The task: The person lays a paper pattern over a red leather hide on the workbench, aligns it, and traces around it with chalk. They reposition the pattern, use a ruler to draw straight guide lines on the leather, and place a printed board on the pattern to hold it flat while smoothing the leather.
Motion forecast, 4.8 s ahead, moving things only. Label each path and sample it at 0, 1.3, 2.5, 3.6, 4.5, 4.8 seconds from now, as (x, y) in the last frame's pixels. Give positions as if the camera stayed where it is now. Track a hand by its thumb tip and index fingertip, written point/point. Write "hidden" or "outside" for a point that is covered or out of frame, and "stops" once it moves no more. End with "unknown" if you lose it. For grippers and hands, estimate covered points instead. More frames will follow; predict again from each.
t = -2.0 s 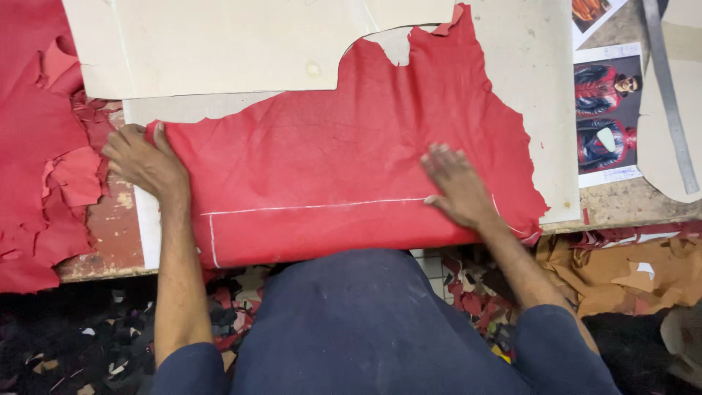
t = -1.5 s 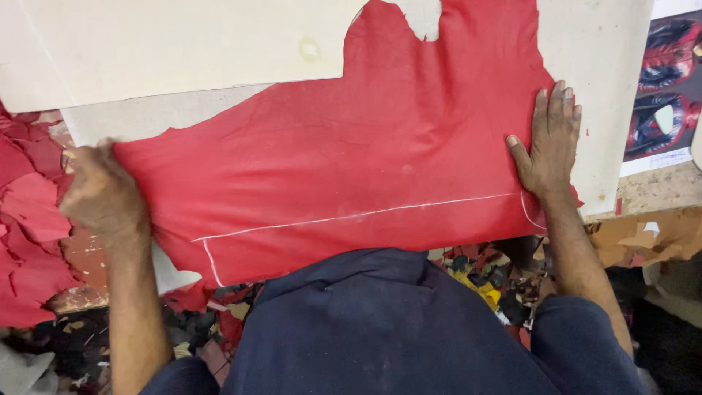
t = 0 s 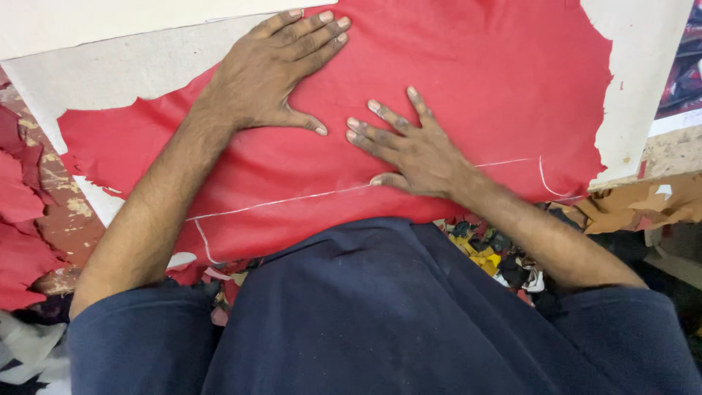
red leather hide with chalk lines: (367, 115) (364, 95) (350, 65) (356, 97) (366, 78) (366, 83)
cream card pattern with red printed reverse: (121, 20) (121, 20) (121, 20) (121, 20) outside hidden
left hand: (324, 140)/(340, 33) outside (171, 215)/(166, 223) (111, 129)/(45, 116) (82, 86)/(61, 90) (81, 100)/(36, 90)

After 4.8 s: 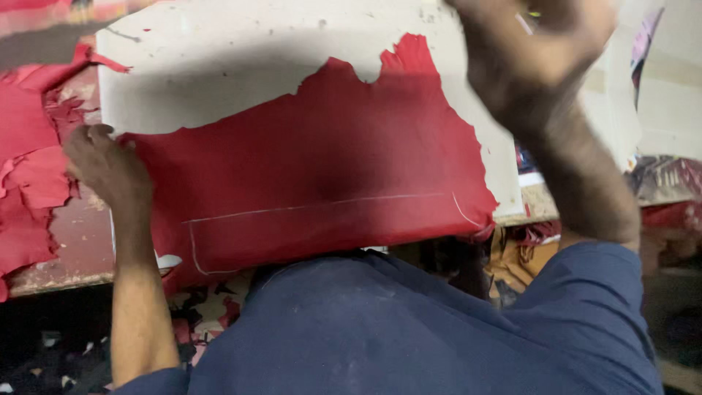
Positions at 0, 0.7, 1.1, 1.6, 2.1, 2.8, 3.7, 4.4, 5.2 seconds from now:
red leather hide with chalk lines: (329, 165) (330, 232) stops
cream card pattern with red printed reverse: (77, 13) (288, 213) (268, 163) (247, 129) (243, 124) (246, 116) (247, 119) (250, 114) (255, 110)
left hand: (131, 137)/(104, 125) (111, 265)/(102, 241) (98, 196)/(82, 166) (117, 175)/(105, 151) (131, 182)/(108, 166) (137, 189)/(110, 170) (126, 193)/(105, 172) (124, 192)/(102, 170) (121, 193)/(95, 170)
right hand: (488, 9)/(482, 3) (384, 222)/(408, 200) (409, 197)/(423, 182) (418, 180)/(428, 171) (418, 183)/(427, 174) (423, 181)/(432, 174) (415, 188)/(424, 180) (415, 191)/(422, 185) (416, 191)/(424, 187)

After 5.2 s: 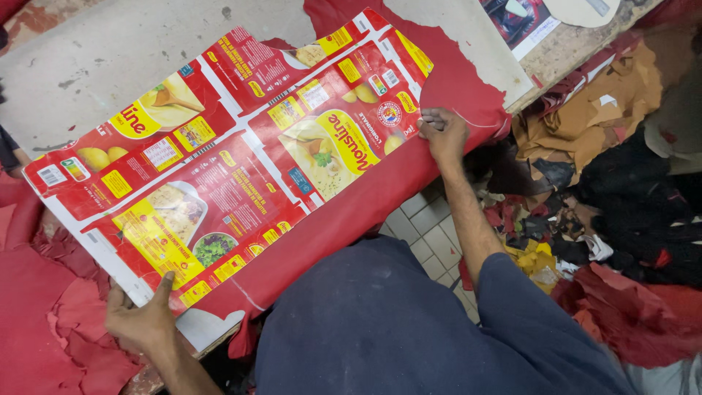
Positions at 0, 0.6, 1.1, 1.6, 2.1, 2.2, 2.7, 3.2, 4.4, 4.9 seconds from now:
cream card pattern with red printed reverse: (236, 143) (239, 140) (242, 142) (257, 141) (252, 145) (247, 142) (243, 139) (239, 140) (241, 144) (254, 142)
left hand: (170, 274)/(136, 267) (168, 273)/(141, 265) (173, 272)/(142, 263) (179, 269)/(141, 259) (181, 267)/(127, 252) (209, 236)/(184, 219) (303, 216)/(278, 191) (297, 214)/(276, 194) (352, 148)/(349, 132) (391, 97)/(378, 73)

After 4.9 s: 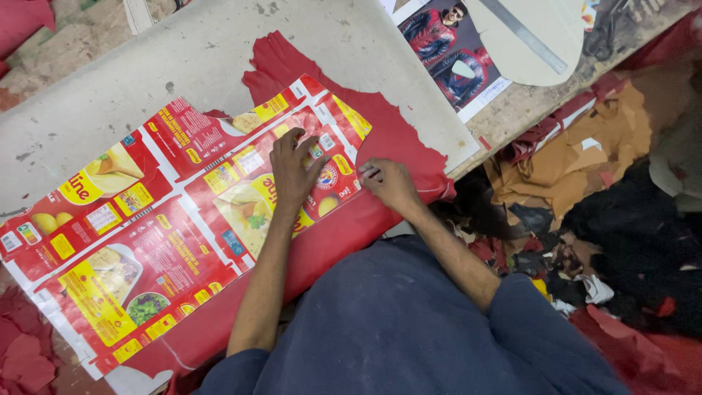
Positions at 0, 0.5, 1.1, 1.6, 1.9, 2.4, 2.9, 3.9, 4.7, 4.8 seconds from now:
red leather hide with chalk lines: (340, 230) (340, 230) (340, 230) (340, 230) (340, 230) (340, 230) (340, 230) (354, 230) (355, 219) (357, 216)
cream card pattern with red printed reverse: (186, 208) (191, 201) (175, 201) (180, 199) (178, 200) (183, 197) (189, 193) (189, 201) stops
left hand: (329, 160)/(316, 138) (303, 147)/(283, 134) (272, 161)/(227, 160) (298, 174)/(271, 158) (297, 178)/(275, 163) (294, 172)/(279, 156) (283, 150)/(265, 135) (337, 147)/(297, 116) stops
right hand: (363, 178)/(365, 168) (348, 128)/(358, 108) (309, 192)/(304, 184) (290, 219)/(281, 213) (278, 232)/(267, 226) (291, 205)/(266, 191) (343, 130)/(340, 112) (312, 68)/(316, 59) (305, 67)/(313, 55) (316, 74)/(328, 67)

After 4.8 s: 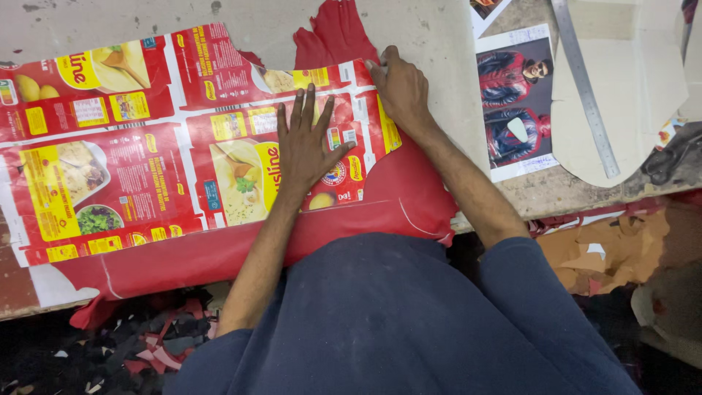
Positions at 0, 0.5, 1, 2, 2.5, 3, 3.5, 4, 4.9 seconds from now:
red leather hide with chalk lines: (346, 219) (337, 234) (332, 229) (300, 233) (300, 233) (253, 164) (255, 169) (251, 171) (258, 158)
cream card pattern with red printed reverse: (181, 137) (183, 140) (178, 130) (170, 135) (170, 130) (151, 93) (129, 49) stops
left hand: (355, 144)/(330, 96) (352, 147)/(329, 101) (359, 173)/(356, 121) (301, 111)/(299, 80) (167, 56)/(145, 26) (325, 148)/(332, 119) (360, 170)/(356, 120) (368, 170)/(368, 114) (356, 177)/(372, 133)
right hand: (370, 65)/(385, 63) (380, 86)/(383, 77) (373, 79)/(383, 76) (367, 141)/(388, 109) (358, 103)/(360, 86) unknown

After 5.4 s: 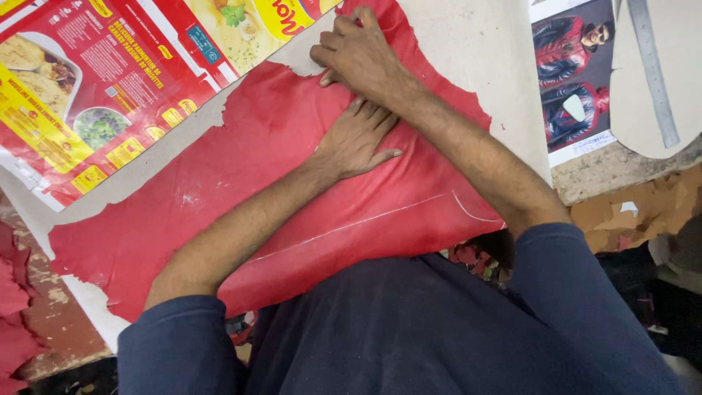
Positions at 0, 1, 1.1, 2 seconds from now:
red leather hide with chalk lines: (291, 165) (293, 180) stops
left hand: (400, 157)/(399, 112) (408, 203)/(410, 158) (422, 215)/(428, 166) (429, 208)/(443, 165)
right hand: (315, 81)/(317, 59) (299, 95)/(298, 66) (294, 92)/(296, 68) (281, 81)/(281, 63)

